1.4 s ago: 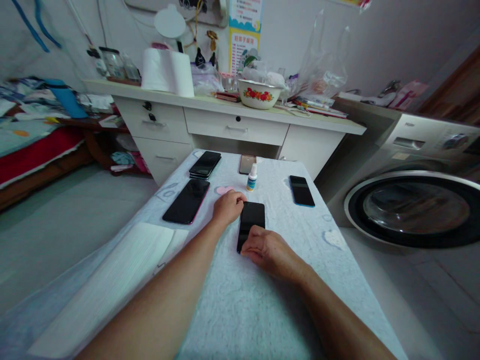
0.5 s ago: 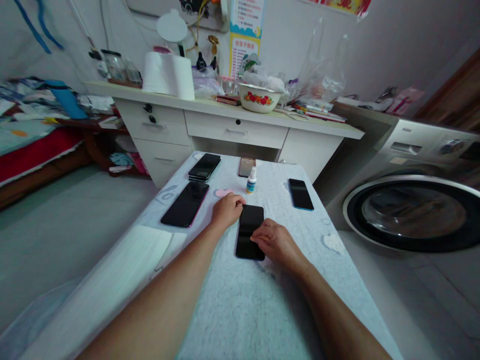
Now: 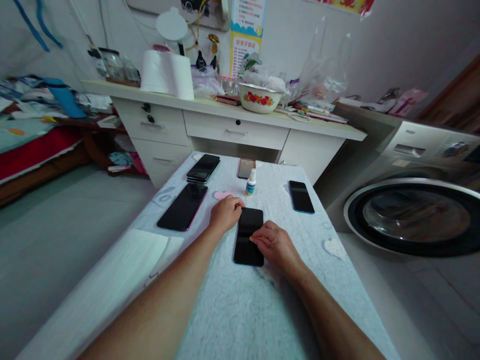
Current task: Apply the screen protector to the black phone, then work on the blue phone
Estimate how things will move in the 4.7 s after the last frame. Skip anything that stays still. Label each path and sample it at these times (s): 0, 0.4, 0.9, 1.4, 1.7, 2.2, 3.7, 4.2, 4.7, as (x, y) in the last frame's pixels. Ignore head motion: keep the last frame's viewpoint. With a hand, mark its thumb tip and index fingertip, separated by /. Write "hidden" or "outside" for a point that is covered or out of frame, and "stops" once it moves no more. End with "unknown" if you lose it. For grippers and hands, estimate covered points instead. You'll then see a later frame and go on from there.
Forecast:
right hand: (254, 239)/(250, 240) (256, 238)/(252, 240) (255, 238)/(251, 239) (254, 237)/(251, 239) (254, 236)/(251, 239) (257, 231)/(253, 232) (254, 230)/(249, 231) (250, 248)/(244, 252) (249, 259)/(244, 264)

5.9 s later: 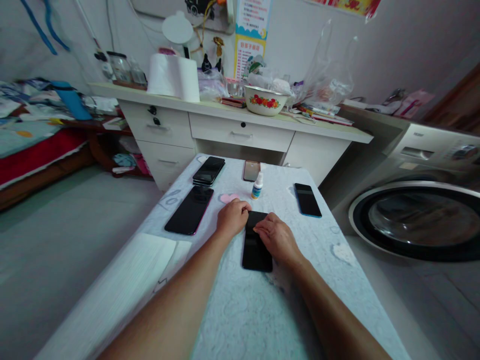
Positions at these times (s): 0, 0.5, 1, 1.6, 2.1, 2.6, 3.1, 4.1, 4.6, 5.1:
right hand: (258, 229)/(253, 231) (253, 252)/(248, 258) (250, 250)/(246, 253) (249, 247)/(245, 252) (249, 265)/(244, 272) (264, 266)/(257, 274) (253, 256)/(251, 261) (249, 265)/(245, 270) (256, 267)/(249, 272) (257, 268)/(250, 273)

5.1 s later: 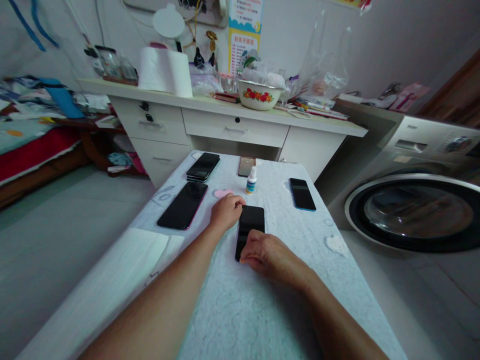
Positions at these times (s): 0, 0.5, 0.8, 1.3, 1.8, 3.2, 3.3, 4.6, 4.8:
right hand: (248, 259)/(241, 265) (265, 260)/(259, 267) (266, 261)/(261, 267) (249, 254)/(246, 259) (249, 239)/(245, 241) (249, 240)/(246, 241) (251, 237)/(248, 238) (250, 252)/(247, 255) (250, 246)/(248, 248)

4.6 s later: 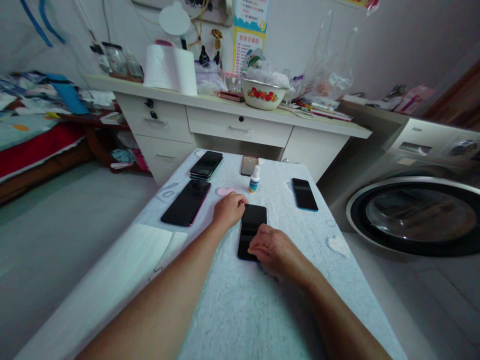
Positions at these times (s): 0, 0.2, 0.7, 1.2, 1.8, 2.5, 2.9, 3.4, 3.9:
right hand: (253, 250)/(250, 253) (253, 244)/(250, 246) (251, 246)/(248, 250) (252, 259)/(246, 265) (266, 262)/(260, 268) (255, 261)/(250, 266) (252, 248)/(249, 250) (255, 239)/(252, 242) (255, 259)/(249, 265)

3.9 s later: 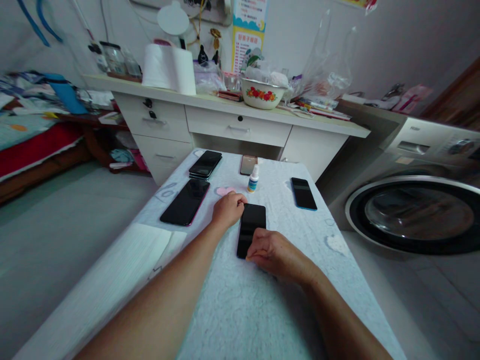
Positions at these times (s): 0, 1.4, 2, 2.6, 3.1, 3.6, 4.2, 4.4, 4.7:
right hand: (254, 258)/(248, 264) (260, 241)/(257, 243) (261, 259)/(255, 265) (258, 248)/(257, 249) (259, 231)/(257, 232) (261, 238)/(260, 240) (261, 256)/(261, 258) (261, 248)/(261, 248) (260, 238)/(261, 238)

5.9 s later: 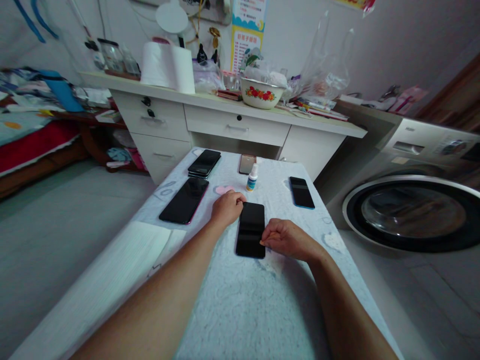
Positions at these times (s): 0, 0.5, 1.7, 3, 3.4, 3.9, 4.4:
right hand: (263, 243)/(265, 243) (263, 247)/(265, 247) (263, 230)/(264, 230) (267, 235)/(266, 236) (269, 249)/(266, 252) (269, 258)/(265, 261) (265, 256)/(259, 261)

